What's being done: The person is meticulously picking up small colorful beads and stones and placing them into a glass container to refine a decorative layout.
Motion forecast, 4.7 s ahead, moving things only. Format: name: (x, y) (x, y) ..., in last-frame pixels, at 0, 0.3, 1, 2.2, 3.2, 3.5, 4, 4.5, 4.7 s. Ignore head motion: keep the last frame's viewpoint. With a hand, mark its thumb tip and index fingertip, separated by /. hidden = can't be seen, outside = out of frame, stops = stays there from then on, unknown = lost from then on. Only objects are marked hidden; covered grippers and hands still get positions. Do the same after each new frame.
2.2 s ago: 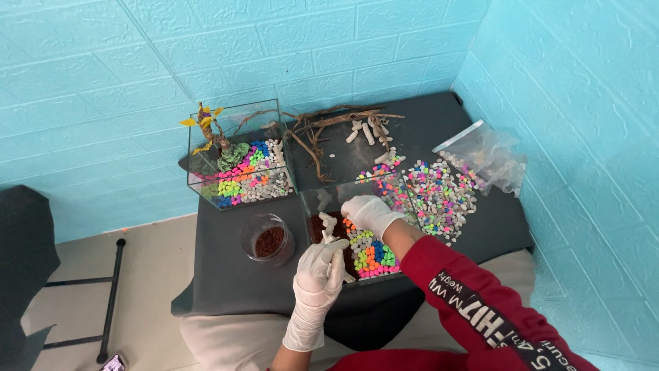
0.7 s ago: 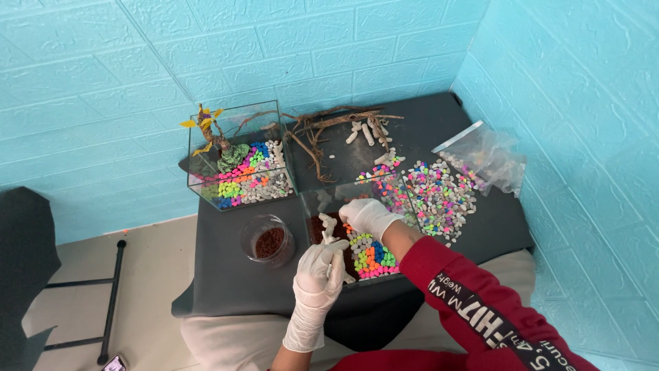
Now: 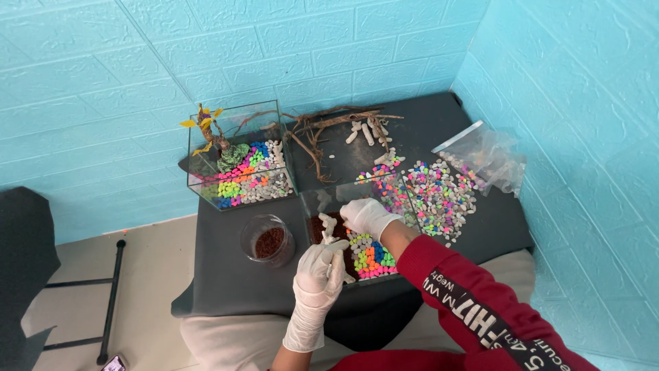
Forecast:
right hand: (344, 223)/(348, 221) (343, 221)/(347, 219) (401, 183)/(394, 178) (438, 229)/(439, 228) (428, 214)/(432, 207) (429, 212)/(433, 210) (446, 202)/(445, 199) (447, 217)/(445, 213) (444, 206)/(442, 202)

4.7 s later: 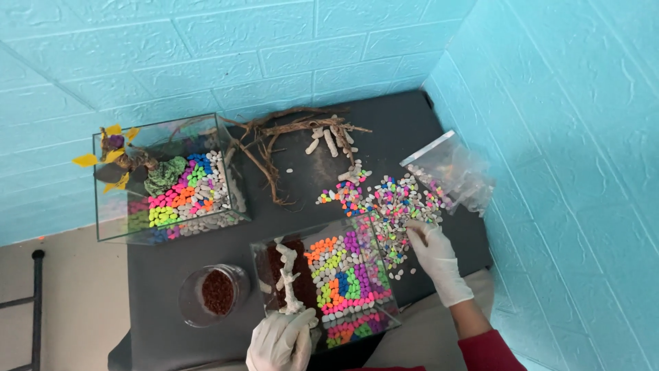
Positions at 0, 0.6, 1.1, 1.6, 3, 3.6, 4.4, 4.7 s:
left hand: (295, 317)/(310, 313) (301, 321)/(310, 311) (301, 312)/(305, 286) (344, 267)/(347, 264) (348, 250)/(341, 248) (366, 250)/(365, 244) (344, 232)/(340, 241) (341, 237)/(340, 243)
right hand: (411, 232)/(408, 224) (410, 218)/(413, 207) (418, 219)/(420, 216) (348, 267)/(344, 257) (383, 254)/(387, 246) (371, 251)/(373, 241) (404, 240)/(405, 228) (414, 236)/(413, 227)

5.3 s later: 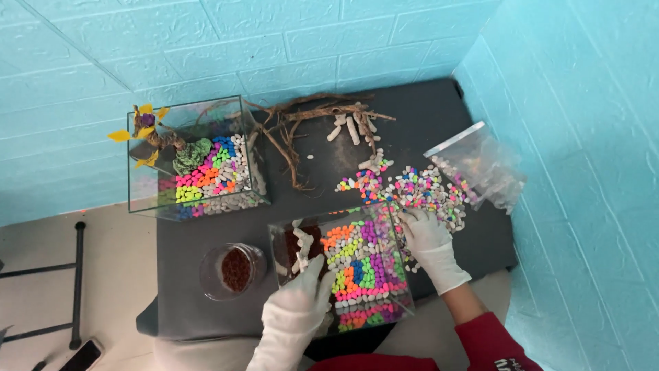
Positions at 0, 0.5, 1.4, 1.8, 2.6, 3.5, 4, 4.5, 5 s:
left hand: (333, 275)/(320, 257) (322, 279)/(319, 261) (322, 281)/(320, 260) (362, 254)/(371, 255) (356, 227)/(352, 230) (354, 219)/(350, 224) (347, 232)/(339, 232) (338, 227)/(338, 219) (337, 223)/(337, 220)
right hand: (404, 224)/(401, 214) (409, 227)/(410, 215) (410, 225)/(412, 224) (376, 248)/(374, 244) (411, 231)/(421, 209) (412, 234)/(413, 224) (409, 233)/(410, 223) (411, 234)/(414, 226) (415, 231)/(416, 228)

